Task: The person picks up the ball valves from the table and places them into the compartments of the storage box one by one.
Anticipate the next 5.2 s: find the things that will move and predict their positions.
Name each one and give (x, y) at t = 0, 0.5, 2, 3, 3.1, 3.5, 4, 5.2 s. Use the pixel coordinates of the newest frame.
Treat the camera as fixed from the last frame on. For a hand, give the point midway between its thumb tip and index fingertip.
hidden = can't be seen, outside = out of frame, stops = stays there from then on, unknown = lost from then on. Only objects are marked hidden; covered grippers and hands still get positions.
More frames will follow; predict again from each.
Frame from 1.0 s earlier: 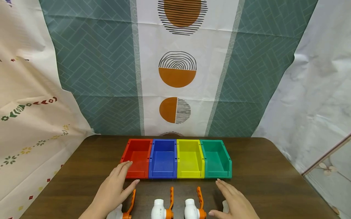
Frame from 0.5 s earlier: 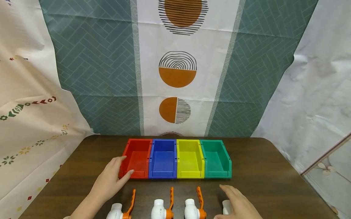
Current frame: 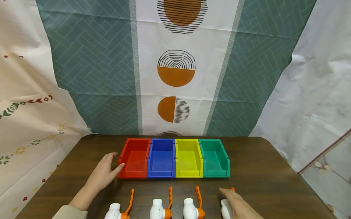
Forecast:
right hand: (217, 204) (219, 207) (221, 213) (222, 212) (222, 212) (222, 211) (222, 210) (218, 208)

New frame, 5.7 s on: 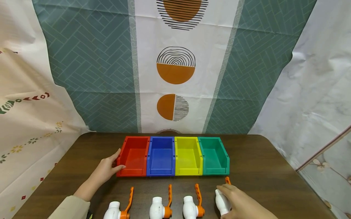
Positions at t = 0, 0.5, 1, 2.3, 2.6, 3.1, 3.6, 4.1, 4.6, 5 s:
white ball valve with orange handle: (225, 200) (225, 198) (224, 197) (222, 189) (222, 188) (220, 183) (218, 180) (217, 177) (217, 174) (216, 171)
right hand: (217, 204) (217, 201) (216, 199) (214, 193) (214, 191) (213, 186) (212, 183) (210, 180) (210, 177) (210, 174)

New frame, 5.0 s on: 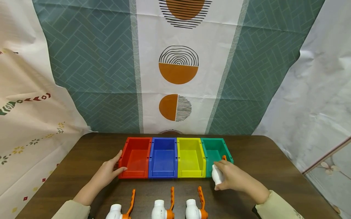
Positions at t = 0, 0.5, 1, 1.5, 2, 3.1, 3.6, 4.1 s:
white ball valve with orange handle: (220, 174) (221, 170) (221, 169) (220, 166) (219, 163) (217, 160) stops
right hand: (213, 176) (215, 172) (214, 170) (214, 166) (213, 164) (211, 161) stops

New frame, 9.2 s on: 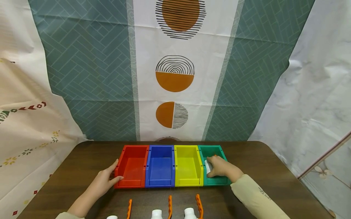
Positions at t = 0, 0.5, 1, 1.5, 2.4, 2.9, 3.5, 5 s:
right hand: (206, 168) (204, 165) (206, 163) (208, 163) (206, 175) (203, 182) (198, 191) (186, 217)

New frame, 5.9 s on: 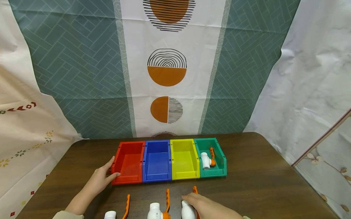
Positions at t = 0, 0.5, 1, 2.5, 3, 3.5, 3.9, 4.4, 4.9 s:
white ball valve with orange handle: (190, 211) (190, 212) (191, 212) (188, 208) (188, 207) (187, 202) (186, 200) (184, 196) (186, 190)
right hand: (181, 215) (181, 216) (181, 215) (179, 212) (179, 211) (179, 206) (178, 204) (175, 200) (178, 194)

